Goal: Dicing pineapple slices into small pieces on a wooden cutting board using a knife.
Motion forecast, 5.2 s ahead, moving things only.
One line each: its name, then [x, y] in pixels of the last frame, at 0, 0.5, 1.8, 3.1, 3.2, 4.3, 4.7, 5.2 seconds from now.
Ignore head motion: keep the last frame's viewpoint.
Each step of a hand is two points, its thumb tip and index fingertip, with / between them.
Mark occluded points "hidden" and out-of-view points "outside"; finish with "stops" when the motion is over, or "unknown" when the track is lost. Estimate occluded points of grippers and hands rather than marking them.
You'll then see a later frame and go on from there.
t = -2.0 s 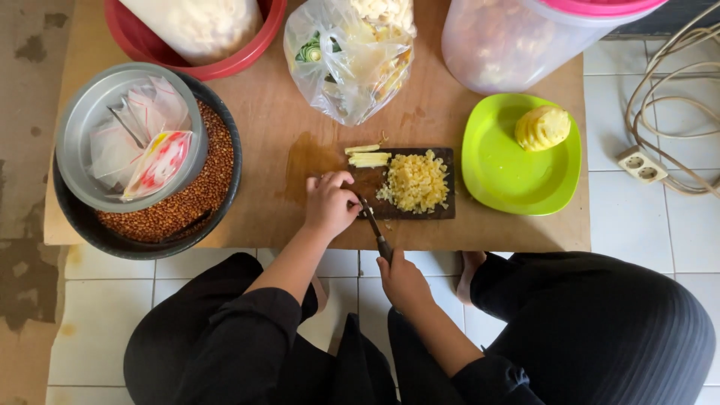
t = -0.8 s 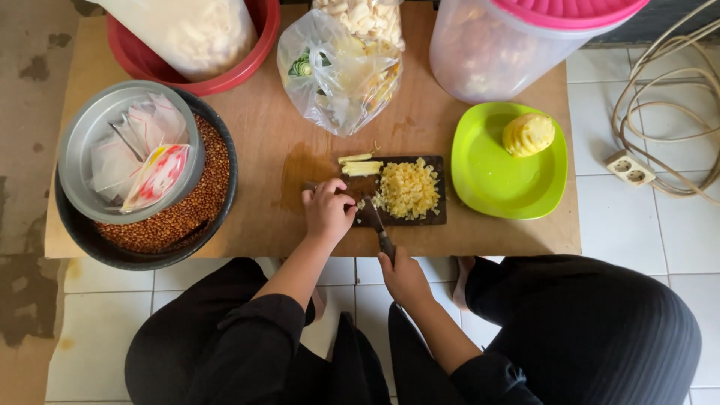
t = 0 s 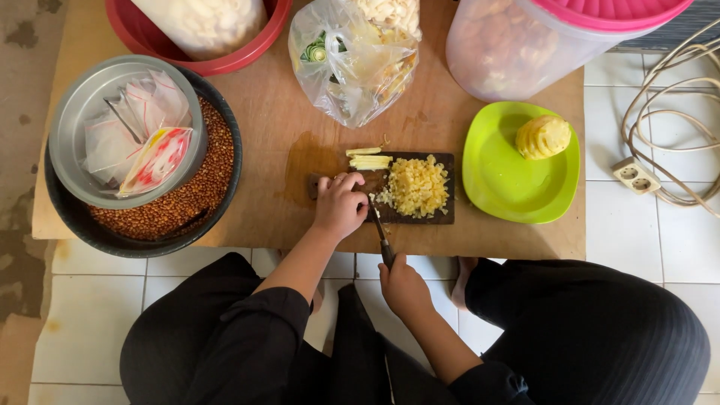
small knife with dark handle: [381, 234] [384, 231] [381, 231] [407, 220] [408, 219] [425, 222] [415, 237] [385, 234]
left hand: [363, 207]/[362, 207] [364, 206]/[362, 209] [350, 191]/[353, 188] [360, 202]/[370, 192] [362, 202]/[372, 191] [378, 201]/[422, 190] [376, 188]/[412, 177] [357, 168]/[362, 165]
right hand: [381, 268]/[396, 270] [387, 264]/[402, 266] [385, 264]/[398, 267] [402, 249]/[421, 247] [404, 247]/[423, 246] [426, 258]/[448, 253] [426, 276]/[445, 271] [394, 269]/[409, 269]

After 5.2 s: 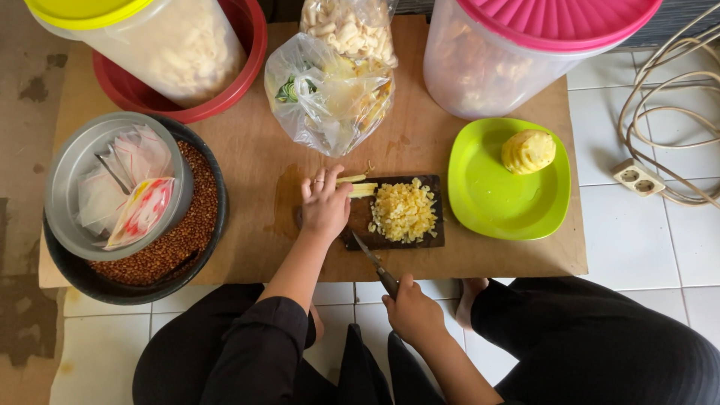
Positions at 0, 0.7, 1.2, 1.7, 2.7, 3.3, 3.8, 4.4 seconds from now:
small knife with dark handle: [376, 262] [383, 258] [398, 256] [393, 250] [380, 263] [380, 271] [378, 257] [376, 263]
pale yellow pineapple strip: [359, 194] [360, 197] [361, 218] [355, 230] [361, 231] stops
pale yellow pineapple strip: [361, 189] [362, 193] [355, 194] [347, 195] stops
left hand: [344, 198]/[348, 194] [353, 200]/[353, 193] [351, 218]/[351, 216] [343, 238]/[344, 224] [358, 237]/[354, 233] stops
right hand: [387, 298]/[402, 297] [392, 289]/[408, 295] [409, 281]/[425, 286] [404, 283]/[419, 286] [376, 295]/[391, 298] [376, 303]/[390, 303] [374, 291]/[389, 296] [374, 296]/[387, 298]

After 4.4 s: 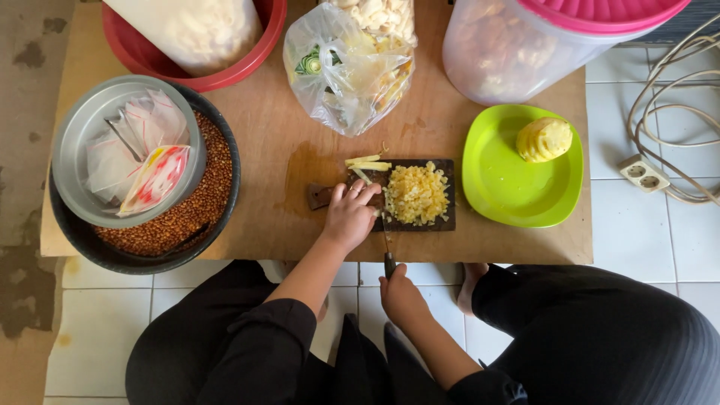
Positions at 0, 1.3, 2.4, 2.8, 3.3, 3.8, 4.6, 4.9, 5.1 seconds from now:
small knife with dark handle: [386, 244] [393, 237] [403, 228] [385, 232] [386, 230] [411, 232] [386, 235] [383, 231] [385, 227]
pale yellow pineapple strip: [375, 213] [371, 213] [368, 216] [366, 213] [367, 214] [364, 201] [369, 211] stops
left hand: [374, 216]/[370, 215] [369, 220]/[368, 207] [363, 220]/[367, 206] [355, 218]/[361, 206] [357, 213]/[360, 207] [371, 206]/[350, 208] [367, 214]/[362, 213] stops
right hand: [383, 276]/[395, 279] [389, 270]/[401, 275] [410, 259]/[425, 259] [394, 250]/[409, 250] [398, 251]/[414, 249] [424, 254]/[439, 254] [389, 266]/[403, 273] [384, 261]/[397, 265] [385, 253]/[398, 258]

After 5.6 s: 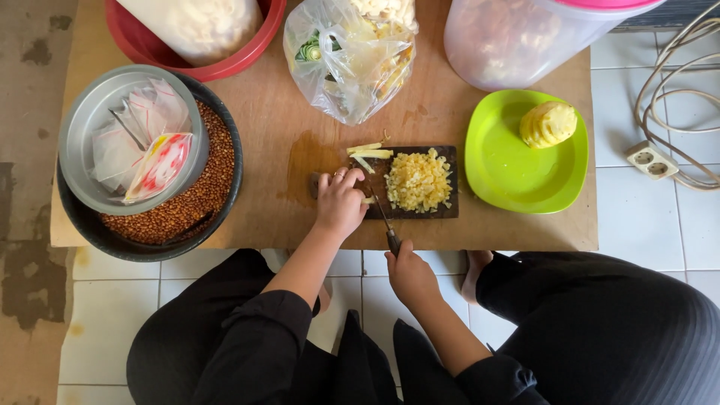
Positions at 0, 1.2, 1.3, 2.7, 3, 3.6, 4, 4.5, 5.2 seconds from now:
small knife with dark handle: [385, 220] [383, 227] [386, 227] [390, 230] [401, 219] [383, 220] [385, 219] [378, 209] [380, 214]
left hand: [364, 207]/[361, 202] [364, 205]/[362, 204] [364, 206]/[362, 204] [361, 206]/[357, 208] [364, 202]/[361, 199] [364, 199]/[362, 199] [370, 193]/[361, 198] stops
right hand: [388, 255]/[402, 259] [387, 258]/[400, 259] [389, 258]/[402, 260] [392, 263]/[404, 263] [404, 249]/[420, 254] [388, 241]/[405, 246] [393, 239]/[406, 241] [384, 230]/[397, 229] [389, 233]/[401, 232]

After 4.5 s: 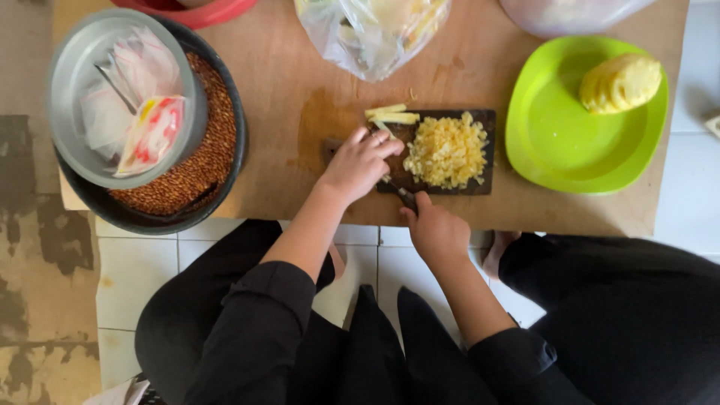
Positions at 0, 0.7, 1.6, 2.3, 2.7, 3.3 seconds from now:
small knife with dark handle: [399, 191] [401, 197] [405, 197] [405, 200] [403, 203] [413, 211]
right hand: [405, 215]/[420, 214] [411, 220]/[424, 218] [414, 222]/[426, 218] [413, 228]/[429, 218] [414, 227]/[427, 220] [425, 237]/[439, 233]

